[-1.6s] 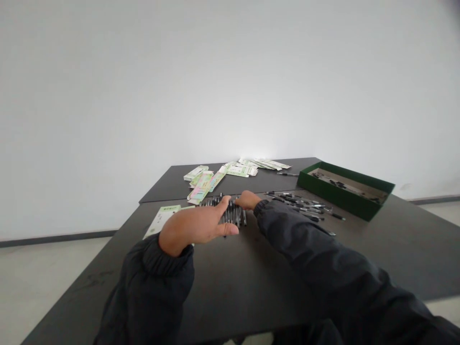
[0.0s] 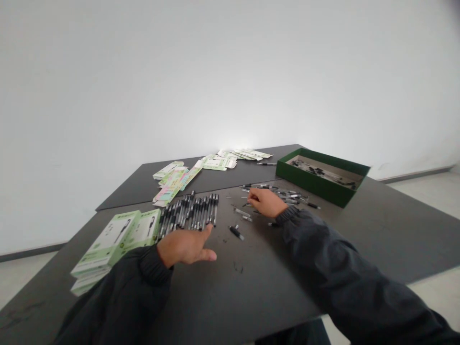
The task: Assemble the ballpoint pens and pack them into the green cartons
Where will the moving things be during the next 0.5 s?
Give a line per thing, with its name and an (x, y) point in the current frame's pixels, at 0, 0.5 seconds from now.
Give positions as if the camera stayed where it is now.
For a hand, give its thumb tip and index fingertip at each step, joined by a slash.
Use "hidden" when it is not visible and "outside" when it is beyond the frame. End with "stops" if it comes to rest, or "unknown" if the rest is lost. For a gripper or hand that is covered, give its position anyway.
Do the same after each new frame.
left hand: (214, 255)/(210, 226) (222, 263)/(217, 230)

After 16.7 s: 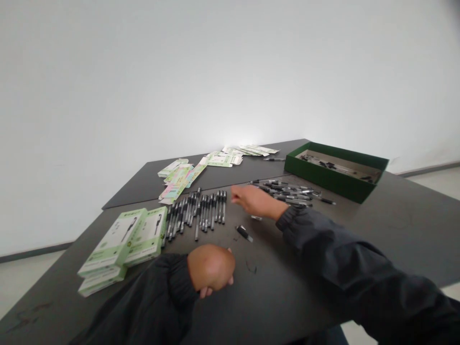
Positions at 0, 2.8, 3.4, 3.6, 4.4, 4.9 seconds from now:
clear pen barrel with black grip: hidden hidden hidden hidden (250, 176) (225, 216)
right hand: (234, 208)/(235, 207) (292, 182)/(289, 183) (290, 189)/(289, 189) (291, 187)/(290, 189) (264, 188)/(266, 191) (236, 237)/(233, 235)

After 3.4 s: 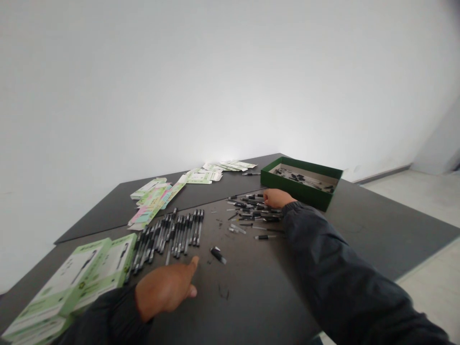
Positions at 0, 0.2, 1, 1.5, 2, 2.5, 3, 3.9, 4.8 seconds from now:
clear pen barrel with black grip: hidden hidden (223, 193) (196, 238) (203, 236) (207, 238) (198, 236) (202, 240) (198, 237)
left hand: (190, 291)/(197, 260) (189, 295)/(197, 261) (185, 290)/(200, 258) (198, 257)/(200, 228) unknown
right hand: (267, 203)/(266, 202) (267, 200)/(267, 202) (237, 205)/(240, 207) (207, 260)/(205, 258) (201, 258)/(196, 259) (203, 255)/(197, 255) (260, 200)/(260, 201) (251, 206)/(253, 204) (251, 196)/(251, 198)

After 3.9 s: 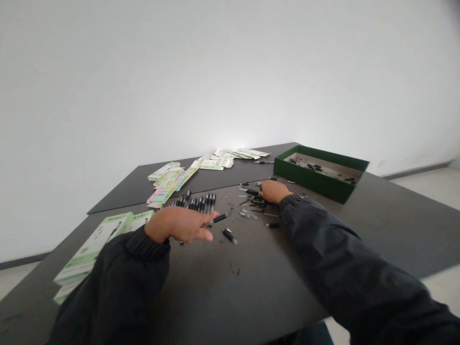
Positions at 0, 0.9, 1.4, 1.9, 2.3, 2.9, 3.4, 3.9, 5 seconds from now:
clear pen barrel with black grip: (214, 220) (211, 217) (209, 213) (209, 214) (207, 212) (191, 202) (196, 205) (199, 209) (189, 205)
thin black ink refill: hidden (260, 169) (241, 183) (241, 183) (237, 195) (225, 180) (227, 187) (228, 192) hidden
left hand: (212, 237)/(215, 214) (209, 235)/(211, 231) (208, 232)/(207, 233) (207, 234)/(209, 230) (207, 235)/(207, 231) (194, 220)/(195, 219) (197, 226)/(202, 213) (200, 229)/(204, 221) (194, 223)/(199, 207)
right hand: (263, 193)/(264, 192) (263, 182)/(263, 185) (232, 196)/(235, 197) (229, 198)/(231, 198) (223, 207)/(223, 204) (228, 202)/(224, 196) (241, 190)/(234, 176) (247, 182)/(240, 180) (281, 183)/(283, 185)

